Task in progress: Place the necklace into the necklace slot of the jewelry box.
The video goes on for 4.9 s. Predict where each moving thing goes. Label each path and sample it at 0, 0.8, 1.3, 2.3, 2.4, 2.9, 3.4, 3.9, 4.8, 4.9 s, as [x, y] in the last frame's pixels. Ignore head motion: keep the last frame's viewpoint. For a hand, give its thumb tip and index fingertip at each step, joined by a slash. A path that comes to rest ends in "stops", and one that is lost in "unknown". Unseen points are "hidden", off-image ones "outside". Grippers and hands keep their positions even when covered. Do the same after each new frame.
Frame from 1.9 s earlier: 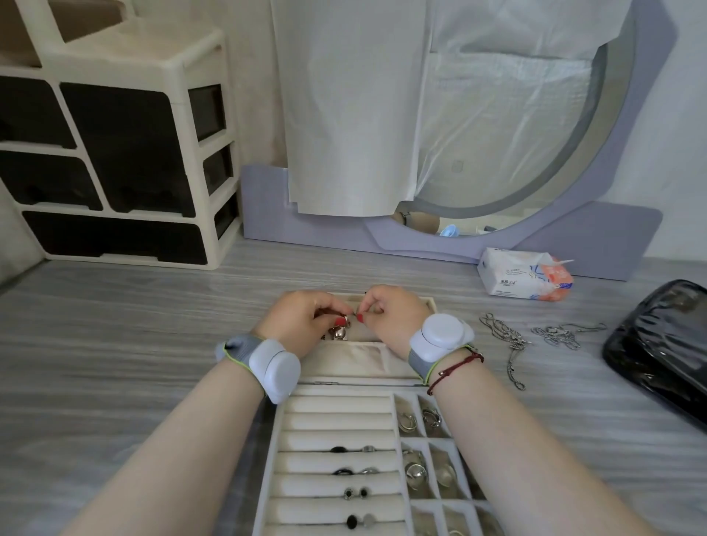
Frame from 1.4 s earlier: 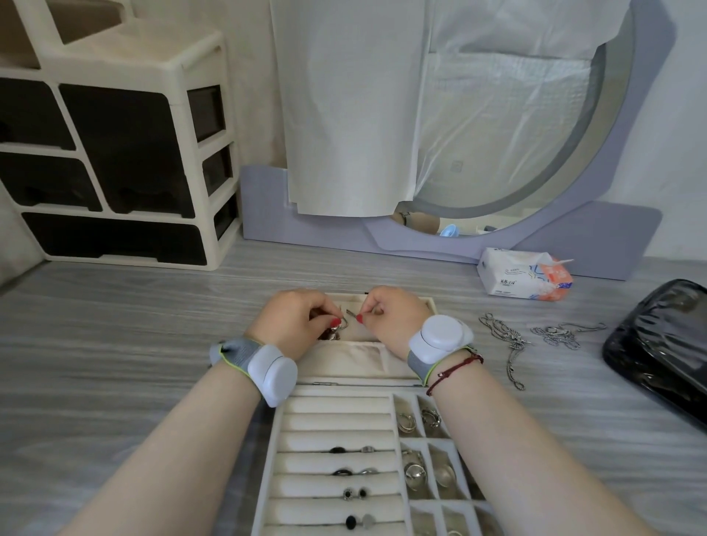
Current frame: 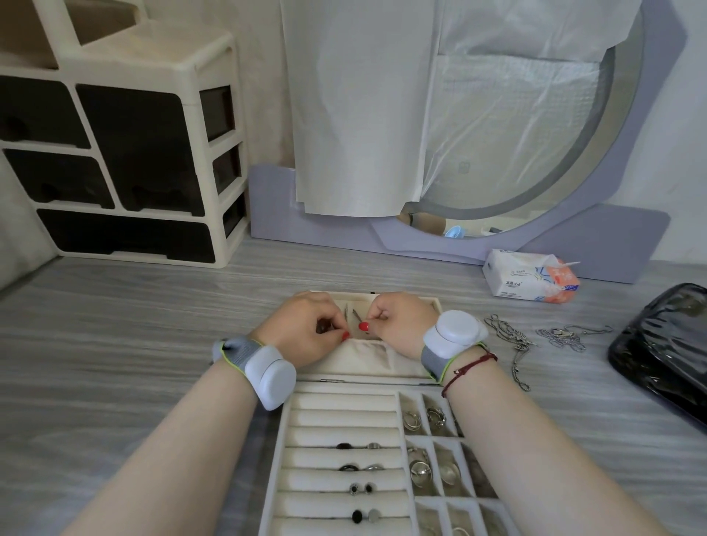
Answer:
silver chain necklace: [353, 322] [359, 289] [360, 301] [358, 323] stops
left hand: [350, 334]/[349, 338] [363, 350]/[358, 339] [363, 348]/[363, 342] [358, 337]/[358, 339] [362, 340]/[357, 339] [354, 337]/[354, 340] [353, 340]/[367, 317] [364, 325]/[376, 319] [519, 364]/[515, 365] [519, 361]/[514, 364]
right hand: [361, 319]/[367, 325] [372, 241]/[368, 258] [372, 260]/[369, 269] [365, 322]/[368, 338] [363, 322]/[368, 340] [363, 334]/[369, 344] [407, 321]/[390, 327] [527, 339]/[511, 336] [607, 372]/[580, 363] [606, 371]/[579, 362]

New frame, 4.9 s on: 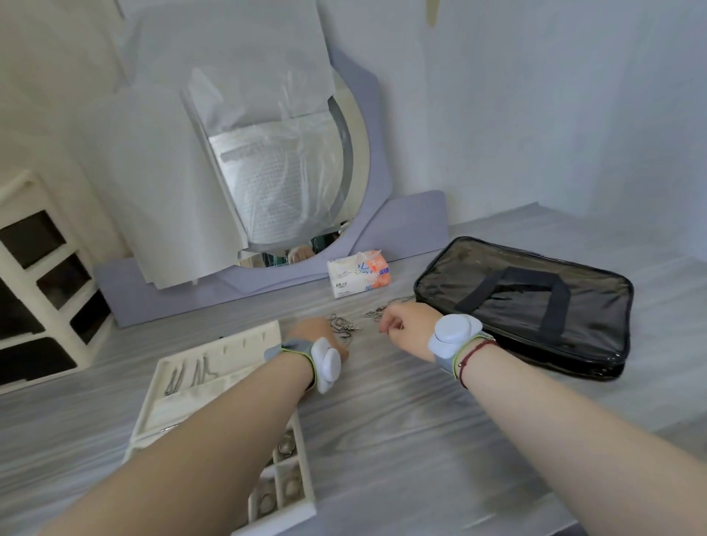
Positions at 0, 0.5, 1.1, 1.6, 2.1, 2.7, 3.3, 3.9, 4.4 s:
silver necklace with charms: [342, 329] [333, 328] [315, 290] [280, 282] [254, 328] [237, 363] [190, 379] [215, 337] [230, 340]
left hand: [338, 345]/[334, 349] [315, 305]/[315, 305] [271, 227]/[277, 237] [175, 235]/[183, 243] [134, 328]/[137, 342] [151, 378]/[166, 374] [145, 340]/[193, 339] [178, 346]/[161, 356] [202, 336]/[196, 339]
right hand: [395, 327]/[380, 329] [364, 329]/[357, 321] [326, 329]/[335, 336] [338, 326]/[345, 336] [300, 323]/[305, 331] [224, 315]/[228, 318] [158, 307]/[157, 310] [230, 323]/[234, 326] [232, 322]/[242, 328]

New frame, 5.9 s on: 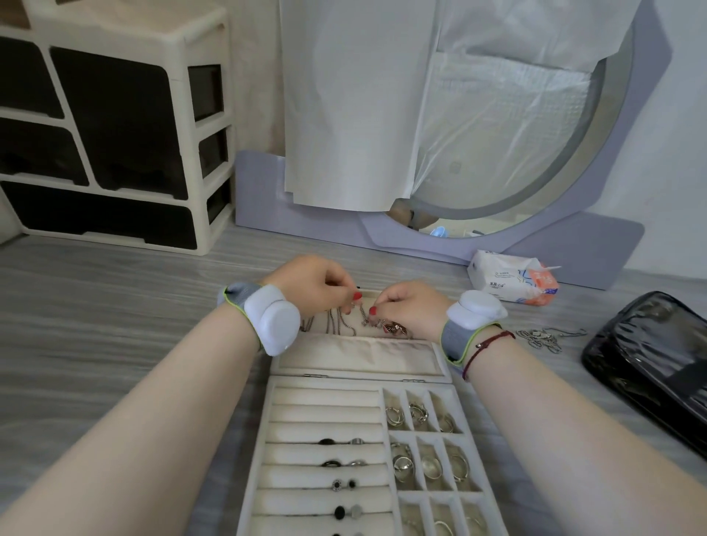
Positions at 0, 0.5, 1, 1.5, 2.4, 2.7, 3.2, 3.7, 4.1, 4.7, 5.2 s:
left hand: [360, 290]/[359, 302] [345, 290]/[358, 286] [348, 296]/[367, 281] [367, 314]/[381, 310] [361, 326]/[370, 323] [370, 326]/[354, 338] [376, 322]/[368, 337] [336, 280]/[345, 291] [310, 259]/[322, 267] [438, 312]/[444, 322] [532, 326]/[531, 324]
right hand: [370, 311]/[369, 317] [390, 316]/[373, 319] [388, 333]/[389, 344] [398, 327]/[381, 325] [374, 346]/[387, 342] [379, 354]/[387, 342] [374, 353]/[384, 340] [377, 345]/[381, 341] [381, 350]/[379, 341] [523, 336]/[515, 337] [605, 354]/[587, 355]

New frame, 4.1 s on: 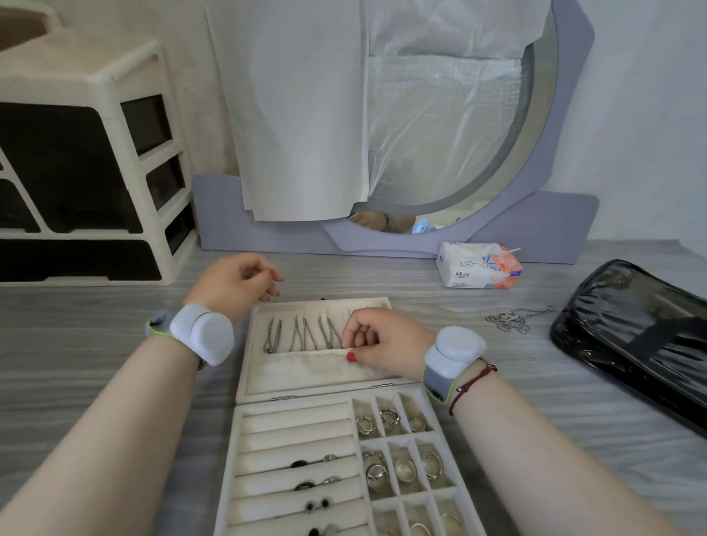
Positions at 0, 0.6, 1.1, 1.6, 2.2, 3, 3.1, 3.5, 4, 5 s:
silver pendant necklace: [511, 320] [511, 320] [511, 320] [527, 323] [541, 312] [524, 329] [522, 333] [528, 332] [506, 324] [357, 292]
left hand: [268, 275]/[282, 282] [397, 311]/[404, 319] [496, 311]/[496, 309] [515, 317]/[509, 315] [548, 298]/[538, 293] [519, 352]/[514, 342] [519, 360]/[519, 348] [537, 348]/[535, 332] [513, 330]/[505, 326] [317, 304]/[311, 311]
right hand: [349, 355]/[344, 347] [487, 322]/[478, 324] [567, 329]/[551, 332] [563, 329]/[545, 328] [541, 321]/[544, 289] [547, 316]/[541, 324] [542, 320]/[538, 328] [545, 321]/[541, 327] [528, 316]/[536, 329] [394, 278]/[398, 286]

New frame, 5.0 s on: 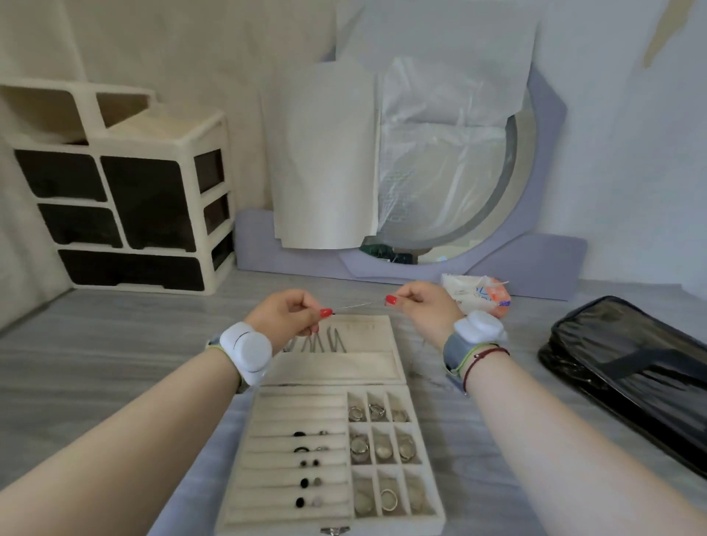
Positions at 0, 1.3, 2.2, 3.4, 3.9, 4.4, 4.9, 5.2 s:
silver pendant necklace: [358, 306] [324, 325] [329, 332] [357, 337] [362, 344] stops
left hand: [324, 312]/[319, 318] [298, 326]/[292, 329] [305, 333]/[302, 336] [352, 329]/[349, 321] [353, 337]/[360, 335] [355, 335]/[363, 333] [363, 351]/[368, 342] [362, 350]/[359, 342]
right hand: [388, 296]/[391, 303] [352, 319]/[357, 316] [358, 330]/[360, 330] [373, 342]/[378, 353] [371, 343]/[375, 351] [372, 342]/[376, 351] [372, 342]/[376, 351] [372, 348]/[378, 359]

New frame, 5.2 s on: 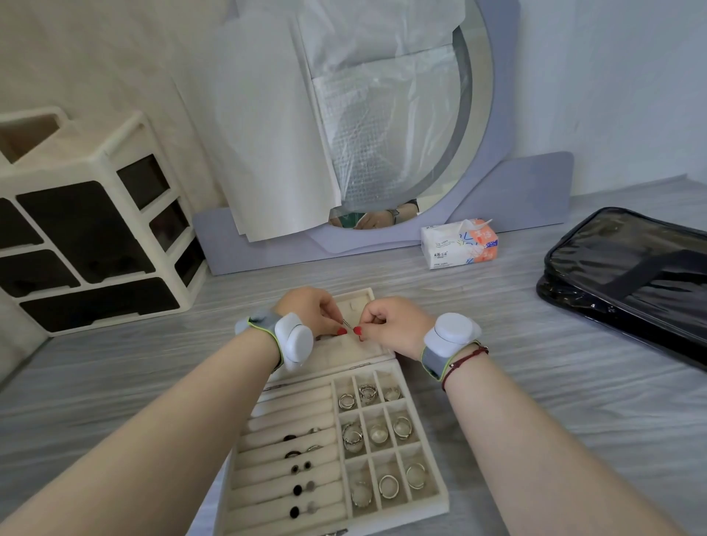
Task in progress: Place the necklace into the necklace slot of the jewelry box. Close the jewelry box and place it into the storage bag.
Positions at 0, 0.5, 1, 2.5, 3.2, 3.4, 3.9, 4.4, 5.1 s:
silver pendant necklace: [349, 326] [343, 320] [330, 314] [345, 317] [333, 315] [327, 315] [331, 322] stops
left hand: [346, 332]/[341, 324] [325, 332]/[334, 331] [341, 343]/[327, 344] [326, 332]/[328, 331] [326, 329]/[327, 329] [326, 330]/[330, 329] [311, 331]/[320, 328] [239, 327]/[247, 320] [249, 360]/[254, 360]
right hand: [354, 328]/[362, 338] [354, 333]/[367, 339] [341, 294]/[340, 303] [347, 300]/[339, 302] [326, 304]/[351, 326] [326, 295]/[339, 327] [363, 289]/[361, 313] [390, 304]/[385, 306] [380, 339]/[390, 343]

